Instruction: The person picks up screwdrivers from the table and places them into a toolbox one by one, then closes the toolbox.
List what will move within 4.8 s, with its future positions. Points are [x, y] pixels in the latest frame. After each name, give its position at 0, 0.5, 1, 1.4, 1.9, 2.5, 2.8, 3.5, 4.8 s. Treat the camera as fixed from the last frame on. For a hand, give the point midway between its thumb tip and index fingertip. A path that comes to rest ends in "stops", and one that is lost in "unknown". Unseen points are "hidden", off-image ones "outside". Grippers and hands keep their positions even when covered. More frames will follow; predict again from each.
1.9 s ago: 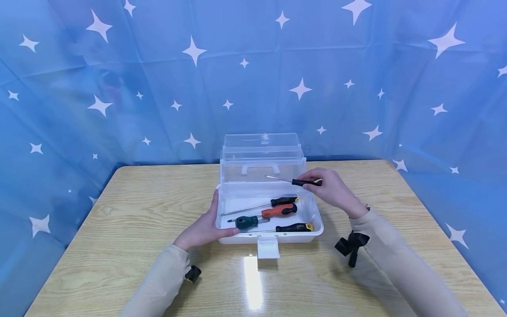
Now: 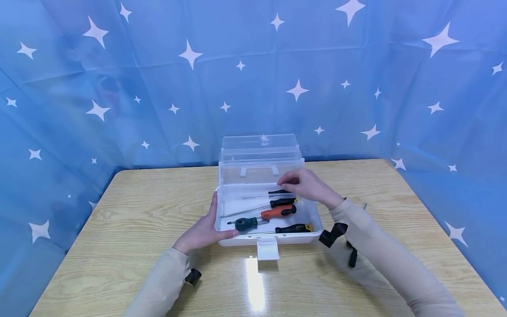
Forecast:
small black screwdriver with a short handle: [353, 254] [353, 254] [353, 254] [353, 254] [353, 254] [353, 254] [353, 254] [354, 251] [347, 243]
right hand: [287, 186] [300, 185] [313, 190] [323, 195] [335, 208] [348, 225] [355, 234] [360, 249] [348, 246]

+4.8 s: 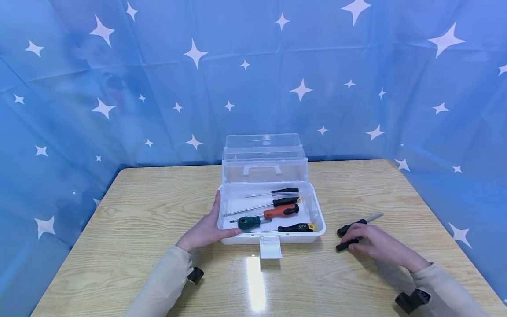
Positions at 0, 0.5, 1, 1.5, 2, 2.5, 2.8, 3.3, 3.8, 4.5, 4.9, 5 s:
small black screwdriver with a short handle: [350, 243] [350, 237] [352, 229] [352, 223] [349, 215] [344, 210] [340, 203] [331, 194] [323, 190] [312, 187] [305, 186] [304, 186]
right hand: [351, 245] [350, 239] [353, 232] [354, 224] [350, 218] [345, 212] [341, 205] [333, 196] [326, 192] [317, 187] [310, 186] [309, 186]

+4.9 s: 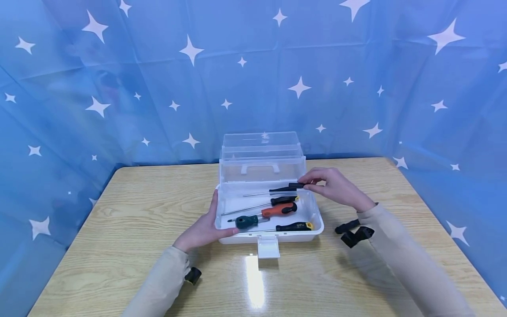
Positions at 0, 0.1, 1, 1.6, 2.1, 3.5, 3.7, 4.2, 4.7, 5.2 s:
small black screwdriver with a short handle: [303, 185] [302, 185] [288, 184] [275, 185] [267, 183] [253, 188] stops
right hand: [308, 185] [307, 185] [293, 184] [280, 184] [272, 183] [260, 186] [267, 188] [280, 190] [299, 192] [315, 198]

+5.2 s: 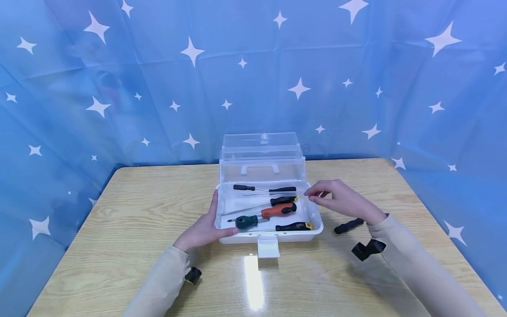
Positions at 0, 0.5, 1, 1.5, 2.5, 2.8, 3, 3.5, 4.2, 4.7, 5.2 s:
right hand: [314, 198] [330, 201] [342, 203] [352, 209] [357, 222] [355, 226] [353, 226] [349, 226] [344, 225] [346, 222] [346, 216]

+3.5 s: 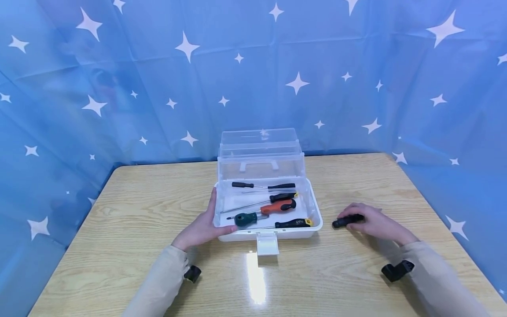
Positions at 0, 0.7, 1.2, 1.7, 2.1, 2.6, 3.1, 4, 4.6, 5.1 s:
large black screwdriver with a thick handle: [357, 217] [354, 218] [356, 215] [354, 210] [353, 204] [348, 199] [338, 196] [319, 190] [306, 187] [295, 186]
right hand: [349, 223] [344, 222] [346, 219] [345, 213] [345, 206] [339, 200] [329, 197] [311, 193] [296, 191] [286, 189]

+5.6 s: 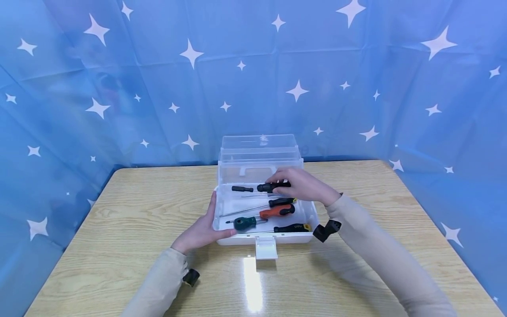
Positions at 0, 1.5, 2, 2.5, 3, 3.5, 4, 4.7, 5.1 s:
large black screwdriver with a thick handle: [284, 185] [260, 181] [259, 182] [263, 184] stops
left hand: [231, 210] [231, 210] [231, 210] [229, 208] [218, 195] [212, 188] [210, 180] [221, 172] [224, 167]
right hand: [276, 188] [255, 183] [260, 181] [273, 183] [291, 184] [307, 180] [316, 186] [324, 194] [321, 191]

